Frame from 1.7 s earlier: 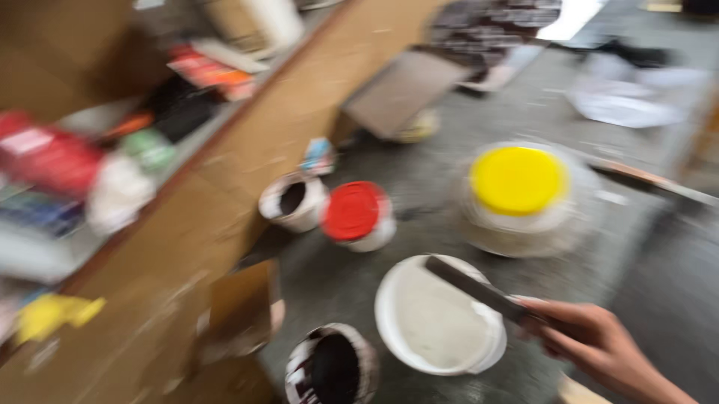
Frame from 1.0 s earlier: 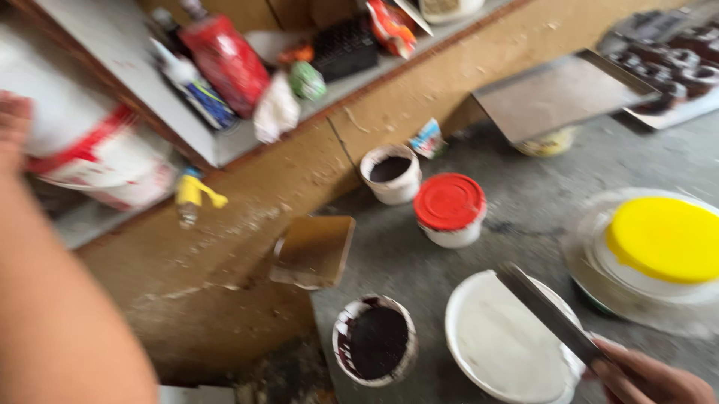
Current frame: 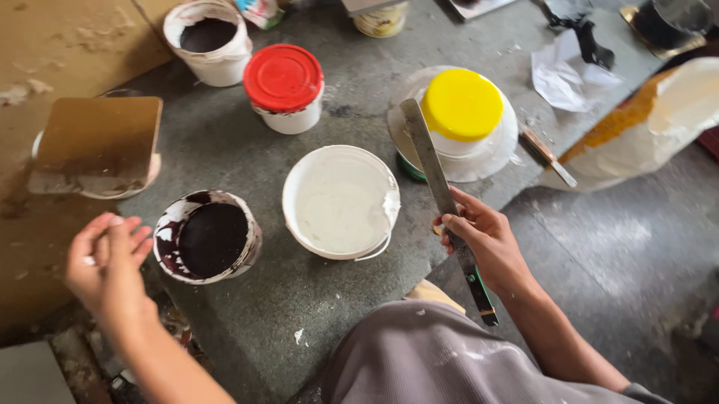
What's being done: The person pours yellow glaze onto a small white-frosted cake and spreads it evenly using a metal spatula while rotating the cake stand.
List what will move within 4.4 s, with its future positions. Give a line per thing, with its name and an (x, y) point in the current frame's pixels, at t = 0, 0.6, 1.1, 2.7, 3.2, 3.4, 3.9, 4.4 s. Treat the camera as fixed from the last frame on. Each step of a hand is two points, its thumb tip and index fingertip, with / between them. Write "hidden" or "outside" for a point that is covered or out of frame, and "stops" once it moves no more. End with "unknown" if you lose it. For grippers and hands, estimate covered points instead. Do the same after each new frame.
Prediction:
long metal spatula with dark handle: (447, 208) (460, 226) (475, 255) hidden hidden hidden (174, 275) (172, 279)
left hand: (123, 222)/(117, 216) (171, 268)/(162, 260) (242, 317)/(231, 306) outside outside outside outside unknown
right hand: (451, 218)/(449, 188) (463, 243)/(461, 208) (478, 275)/(473, 238) unknown

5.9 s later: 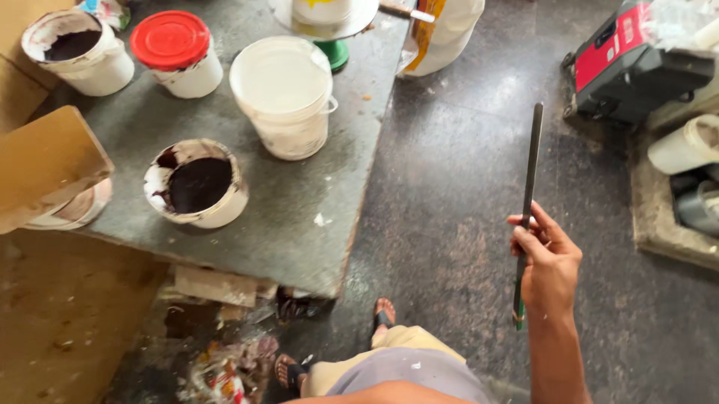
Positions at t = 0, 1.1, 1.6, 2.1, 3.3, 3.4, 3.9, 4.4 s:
long metal spatula with dark handle: (527, 213) outside outside outside outside outside outside (390, 39)
small cake with yellow glaze: (320, 9) (320, 9) (320, 9) (320, 9) (316, 16) (321, 19) (353, 58) (360, 99)
square gold cake board: hidden outside outside (360, 61) (341, 35) (341, 36) (361, 45) (371, 86)
left hand: (457, 371)/(485, 372) outside outside (373, 34)/(340, 69) (315, 33)/(309, 32) (316, 38)/(311, 37) (341, 66)/(334, 48) (389, 114)/(358, 105)
right hand: (517, 231)/(527, 202) outside outside outside outside outside outside (404, 27)/(384, 38)

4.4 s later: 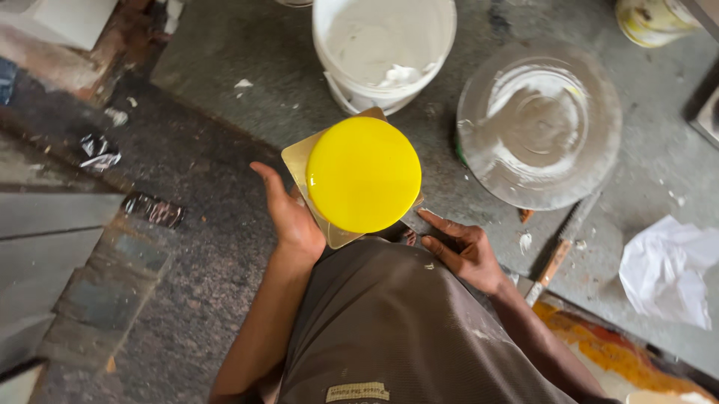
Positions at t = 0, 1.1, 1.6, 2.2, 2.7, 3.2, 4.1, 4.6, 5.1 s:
long metal spatula with dark handle: (413, 222) (353, 212) (457, 284) (645, 365) (678, 392) outside outside outside outside
small cake with yellow glaze: (363, 175) (275, 176) (319, 194) (594, 321) (653, 310) (687, 293) outside outside outside
square gold cake board: (346, 180) (282, 174) (329, 191) (585, 323) (632, 315) (657, 282) outside outside outside
left hand: (253, 172)/(320, 155) (203, 193)/(249, 170) (234, 179)/(290, 162) (544, 255)/(583, 283) (615, 225)/(644, 274) (698, 201)/(688, 238) outside outside outside
right hand: (425, 244)/(420, 215) (345, 222)/(346, 201) (491, 321)/(491, 289) outside/(623, 397) outside (718, 393)/(712, 381) outside outside outside

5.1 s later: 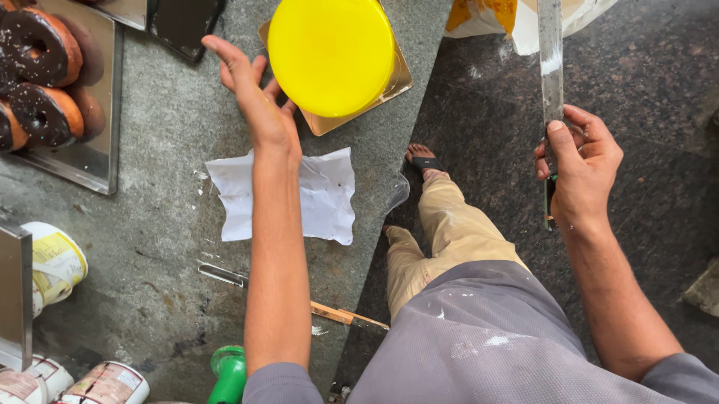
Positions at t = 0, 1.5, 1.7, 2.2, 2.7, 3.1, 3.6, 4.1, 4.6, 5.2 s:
long metal spatula with dark handle: (552, 90) outside outside outside outside outside outside outside outside hidden
left hand: (213, 60)/(228, 50) outside outside outside outside outside outside outside outside outside
right hand: (555, 125)/(557, 109) outside outside outside outside outside outside outside outside outside

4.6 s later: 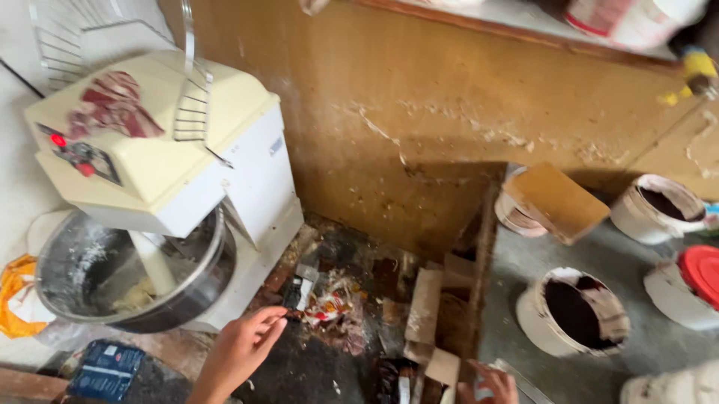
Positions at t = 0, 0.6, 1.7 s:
left hand: (286, 325)/(285, 313) (240, 83)/(243, 76) outside
right hand: (469, 382)/(479, 361) (382, 274)/(394, 259) (321, 153)/(335, 140)

